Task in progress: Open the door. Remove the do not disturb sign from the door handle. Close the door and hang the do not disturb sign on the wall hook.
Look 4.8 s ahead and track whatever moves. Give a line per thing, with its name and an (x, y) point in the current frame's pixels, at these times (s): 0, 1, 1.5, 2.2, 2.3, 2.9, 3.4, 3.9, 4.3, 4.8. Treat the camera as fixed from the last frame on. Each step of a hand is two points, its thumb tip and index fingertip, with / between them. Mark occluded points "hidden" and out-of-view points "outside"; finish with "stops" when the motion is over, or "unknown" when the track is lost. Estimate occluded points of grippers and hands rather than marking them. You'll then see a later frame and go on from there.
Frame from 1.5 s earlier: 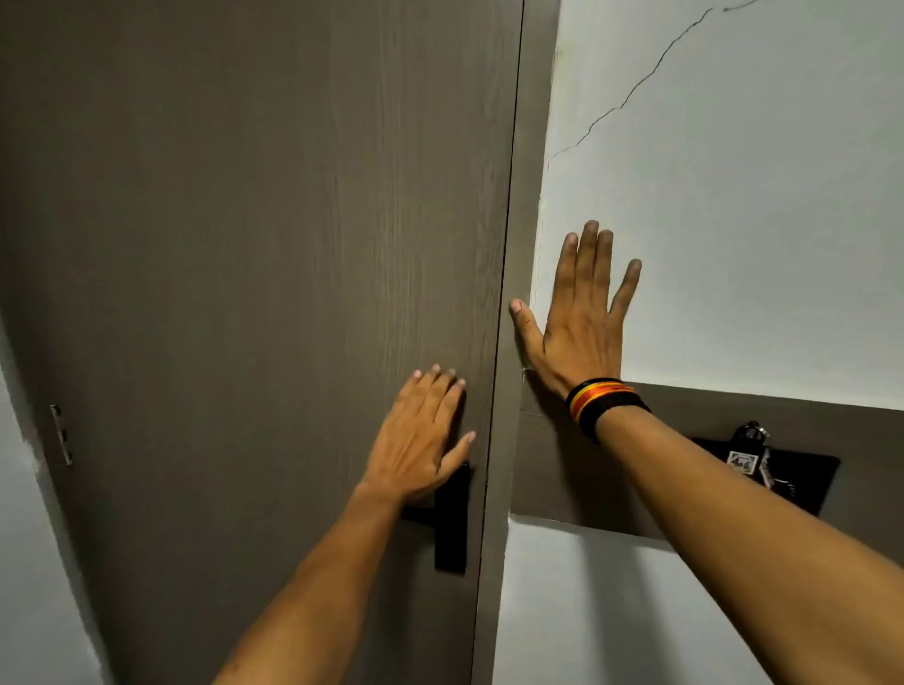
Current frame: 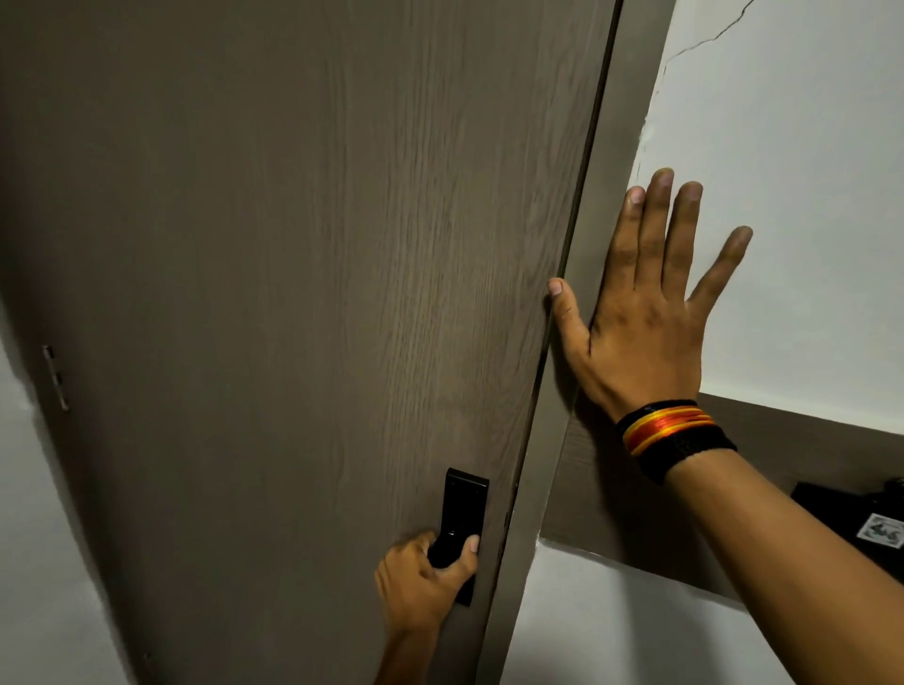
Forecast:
brown wooden door with black lever handle: (318, 367) (184, 409) (64, 469) outside outside (54, 476) (239, 410) (289, 379) (295, 374) (303, 371)
white do not disturb sign: hidden outside outside outside outside (416, 611) (576, 550) (617, 528) (636, 517) (631, 510)
left hand: (474, 537)/(446, 568) outside outside outside outside outside outside (452, 589)/(390, 620) (470, 551)/(417, 586) (477, 529)/(429, 568)
right hand: (559, 274)/(648, 187) outside outside outside outside (409, 536)/(425, 559) (552, 495)/(572, 533) (589, 480)/(613, 513) (579, 471)/(639, 501) (576, 467)/(638, 499)

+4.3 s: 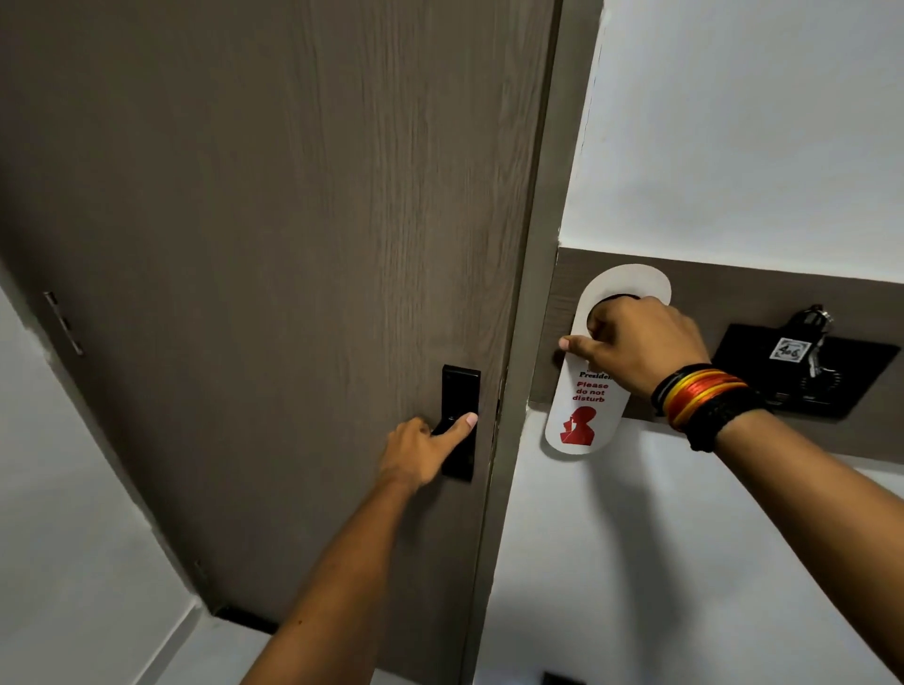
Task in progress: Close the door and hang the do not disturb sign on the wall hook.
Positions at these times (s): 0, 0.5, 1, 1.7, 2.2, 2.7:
white do not disturb sign: (603, 362) (600, 359) (600, 357) (601, 362) (596, 394) (788, 475)
left hand: (473, 414)/(432, 451) (478, 401)/(439, 439) (481, 392)/(444, 431) (489, 397)/(436, 415) (560, 391)/(564, 399) (745, 465)/(743, 483)
right hand: (558, 333)/(605, 351) (556, 332)/(605, 352) (553, 329)/(604, 345) (558, 333)/(597, 344) (572, 345)/(590, 371) (839, 495)/(823, 496)

